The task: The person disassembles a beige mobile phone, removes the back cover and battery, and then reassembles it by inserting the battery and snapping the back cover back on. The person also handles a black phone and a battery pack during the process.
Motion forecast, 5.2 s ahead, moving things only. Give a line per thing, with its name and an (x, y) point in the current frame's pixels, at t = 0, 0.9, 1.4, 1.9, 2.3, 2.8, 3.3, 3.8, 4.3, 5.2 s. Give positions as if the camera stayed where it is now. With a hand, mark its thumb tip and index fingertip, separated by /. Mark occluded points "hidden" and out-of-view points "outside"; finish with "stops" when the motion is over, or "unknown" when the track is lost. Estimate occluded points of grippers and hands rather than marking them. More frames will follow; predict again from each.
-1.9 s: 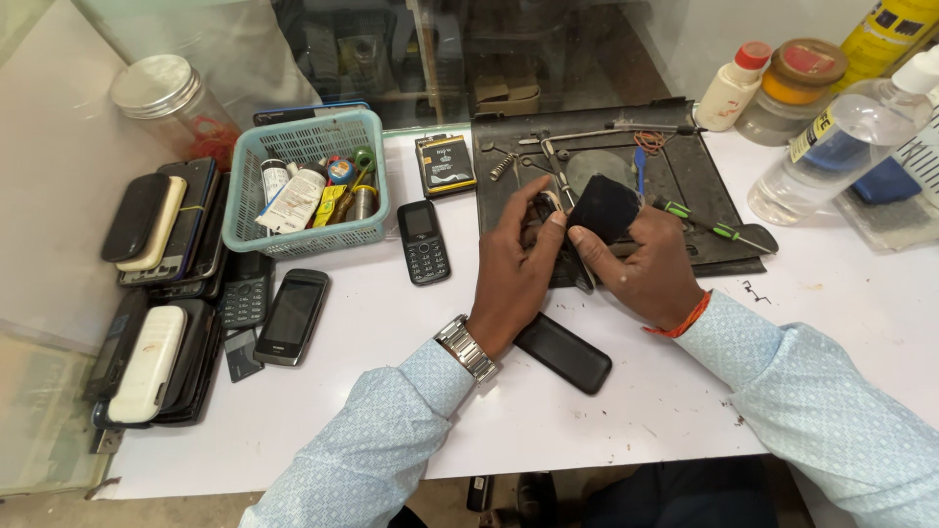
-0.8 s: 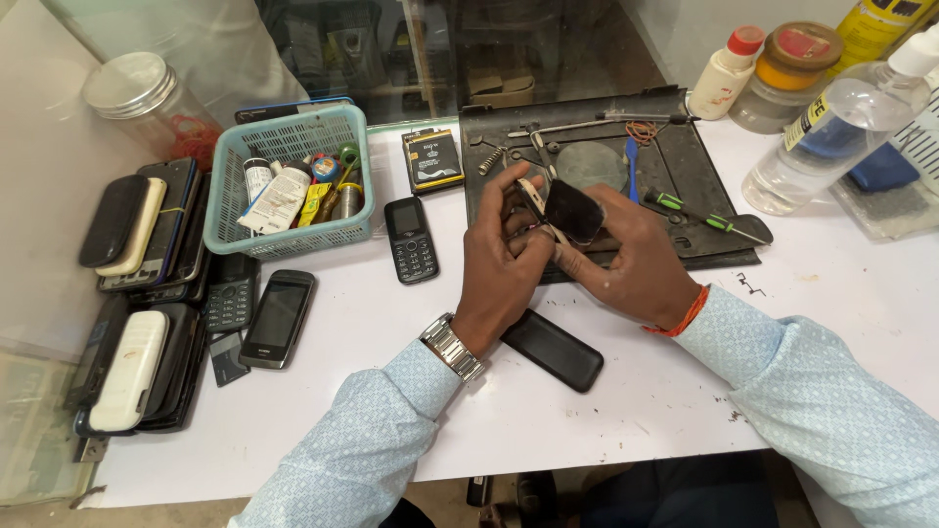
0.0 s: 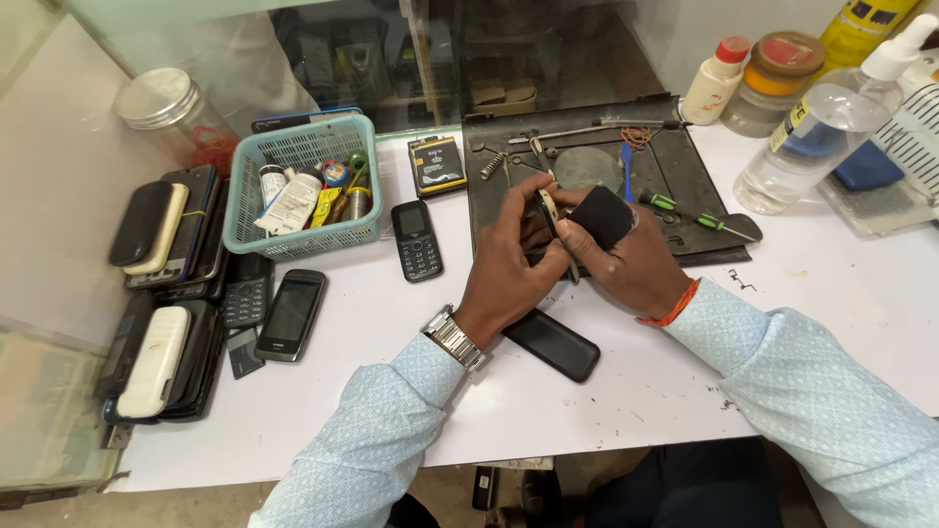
beige mobile phone: (555, 229) (545, 221) (544, 221) (521, 212) (525, 216) (536, 225) stops
flat black pry card: (600, 217) (588, 212) (587, 210) (606, 196) (601, 202) (584, 236) stops
left hand: (560, 243)/(548, 177) (549, 239)/(530, 168) (549, 234)/(528, 174) (525, 213)/(497, 166) (525, 219)/(501, 167) (538, 233)/(517, 168) (539, 233)/(515, 167) (536, 213)/(518, 171) stops
right hand: (559, 228)/(551, 197) (561, 224)/(562, 213) (564, 221)/(568, 213) (587, 206)/(596, 181) (596, 209)/(592, 181) (562, 239)/(562, 221) (561, 238)/(566, 227) (565, 235)/(567, 221) (560, 237)/(563, 221) (557, 235)/(566, 229)

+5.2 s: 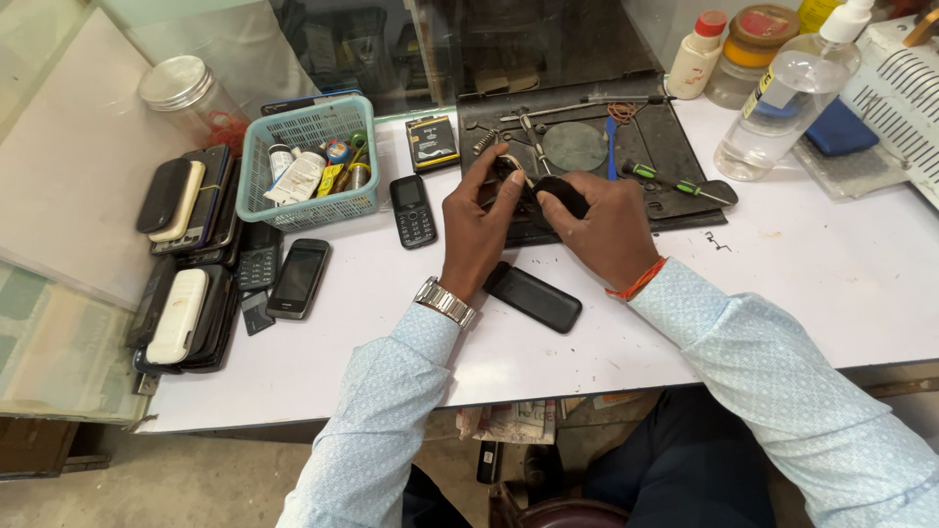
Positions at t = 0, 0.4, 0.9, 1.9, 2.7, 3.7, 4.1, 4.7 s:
flat black pry card: (562, 195) (561, 197) (564, 207) (571, 213) (568, 204) stops
left hand: (520, 178)/(508, 146) (527, 180)/(511, 146) (521, 176)/(501, 143) (518, 174)/(496, 143) (524, 174)/(508, 143) (533, 210)/(513, 138) (533, 213)/(514, 142) (526, 208)/(499, 136)
right hand: (540, 200)/(549, 195) (540, 201)/(545, 188) (546, 209)/(554, 200) (556, 219)/(563, 205) (548, 209)/(554, 200) stops

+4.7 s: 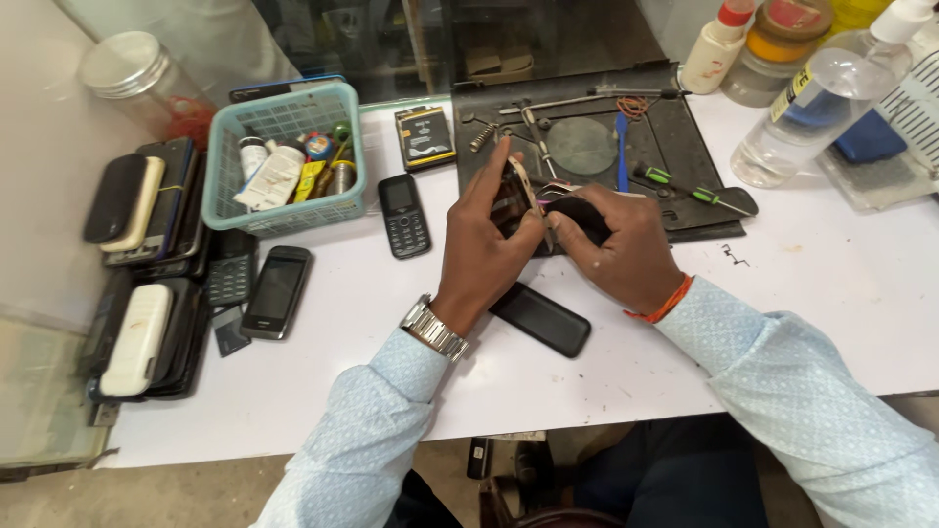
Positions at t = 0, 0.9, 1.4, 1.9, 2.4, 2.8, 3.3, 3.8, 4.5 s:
beige mobile phone: (522, 198) (498, 179) (509, 181) (510, 182) (512, 183) (516, 190) (514, 187) stops
flat black pry card: (578, 216) (550, 179) (550, 198) (551, 201) (555, 200) (555, 166) (549, 177) (543, 167) (546, 163)
left hand: (531, 217)/(502, 137) (504, 186)/(466, 121) (514, 192)/(492, 129) (517, 201)/(498, 133) (521, 200)/(500, 130) (519, 200)/(499, 132) (516, 198)/(492, 132) (526, 199)/(494, 131) (528, 198)/(496, 131)
right hand: (553, 221)/(558, 207) (523, 180)/(521, 159) (526, 204)/(522, 177) (528, 211)/(523, 175) (536, 202)/(527, 171) (547, 172)/(555, 158) (538, 186)/(546, 173) (536, 178)/(546, 167) (537, 173)/(550, 167)

